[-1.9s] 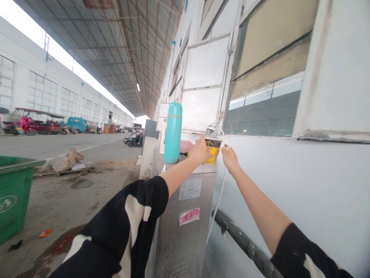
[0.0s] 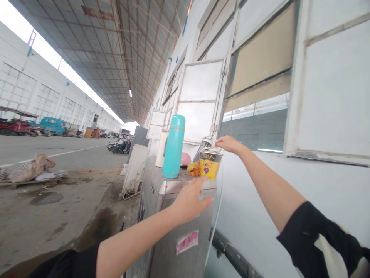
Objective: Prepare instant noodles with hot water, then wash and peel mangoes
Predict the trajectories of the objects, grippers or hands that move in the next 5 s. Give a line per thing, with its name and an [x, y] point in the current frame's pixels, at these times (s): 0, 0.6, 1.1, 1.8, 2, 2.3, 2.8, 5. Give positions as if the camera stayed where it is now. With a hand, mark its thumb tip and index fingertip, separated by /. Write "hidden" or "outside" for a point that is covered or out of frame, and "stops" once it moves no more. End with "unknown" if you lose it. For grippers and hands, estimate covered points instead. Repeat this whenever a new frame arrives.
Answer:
large yellow-red mango: [194, 169] [194, 169] [194, 169] [194, 169] [194, 169] [191, 169] [187, 163] outside
left hand: [211, 200]/[208, 179] [211, 201]/[210, 180] [211, 202]/[210, 181] [211, 202]/[209, 181] [210, 203]/[209, 183] [210, 210]/[209, 194] [198, 206]/[198, 192] [163, 255]/[178, 276]
right hand: [216, 145]/[216, 146] [205, 148]/[204, 146] [214, 150]/[215, 153] [213, 145]/[217, 148] [212, 140]/[212, 143] [192, 168]/[192, 164] [191, 169]/[188, 159] [196, 173]/[186, 161]

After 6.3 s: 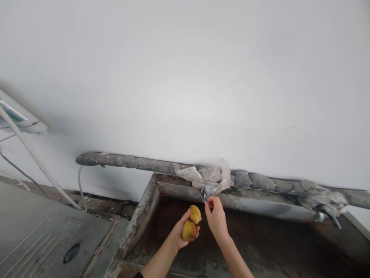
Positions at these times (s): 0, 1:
metal faucet handle: [207, 195] [214, 200]
right hand: [207, 203]/[208, 203] [199, 200]/[200, 202]

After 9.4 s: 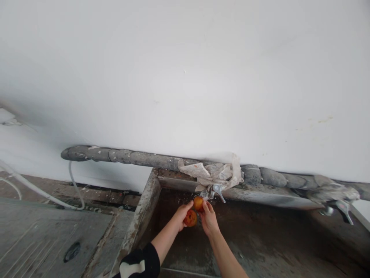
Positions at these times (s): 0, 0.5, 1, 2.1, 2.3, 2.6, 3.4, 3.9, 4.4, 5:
large yellow-red mango: [199, 216] [196, 223] hidden [191, 224] [190, 224] [189, 225] [190, 226] [191, 226] [188, 223] [188, 224]
right hand: [204, 202]/[203, 200] [205, 206]/[204, 199] [203, 208]/[202, 202] [203, 207]/[200, 204] [200, 212]/[198, 205] [200, 213]/[198, 205] [201, 209]/[198, 206] [200, 204]/[199, 206] [200, 213]/[198, 207] [202, 211]/[199, 208]

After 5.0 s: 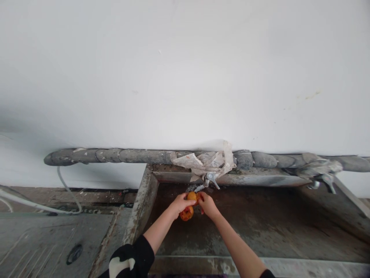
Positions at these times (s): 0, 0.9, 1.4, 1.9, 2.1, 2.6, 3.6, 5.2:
large yellow-red mango: [186, 213] [186, 215] [186, 214] [186, 214] [187, 214] [186, 214] [190, 207] [197, 211]
small yellow-orange mango: [192, 198] [192, 199] [192, 198] [192, 198] [193, 198] [191, 197] [190, 192] [202, 198]
left hand: [195, 201]/[192, 195] [194, 202]/[193, 198] [195, 201]/[194, 197] [194, 201]/[194, 198] [195, 201]/[194, 196] [195, 201]/[192, 195] [192, 195]/[192, 193] [202, 199]/[200, 200]
right hand: [199, 200]/[196, 197] [197, 200]/[196, 200] [197, 197]/[197, 199] [197, 196]/[196, 198] [199, 192]/[196, 195] [195, 195]/[196, 198] [202, 193]/[202, 194] outside

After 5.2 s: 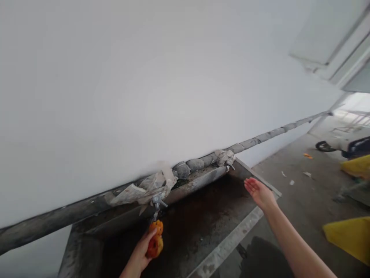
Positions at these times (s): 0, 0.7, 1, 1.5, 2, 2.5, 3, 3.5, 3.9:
large yellow-red mango: [154, 246] [148, 245] [147, 245] [151, 247] [150, 238] [155, 227] [161, 224] [147, 252] [142, 258]
small yellow-orange mango: [157, 228] [150, 226] [149, 226] [154, 227] [148, 225] [148, 221] [147, 219] [146, 230] [145, 236]
left hand: [156, 229]/[156, 231] [149, 223]/[150, 224] [148, 224]/[150, 226] [152, 226]/[154, 227] [143, 224]/[150, 228] [145, 219]/[151, 220] [142, 218]/[147, 217] [145, 228]/[148, 226] [144, 234]/[147, 229]
right hand: [252, 183]/[249, 180] [152, 213]/[149, 218] [151, 215]/[149, 219] [157, 217]/[155, 221] [147, 217]/[147, 219] [151, 235]/[155, 220] [163, 215]/[159, 224] [148, 230]/[150, 223] [148, 235]/[145, 229]

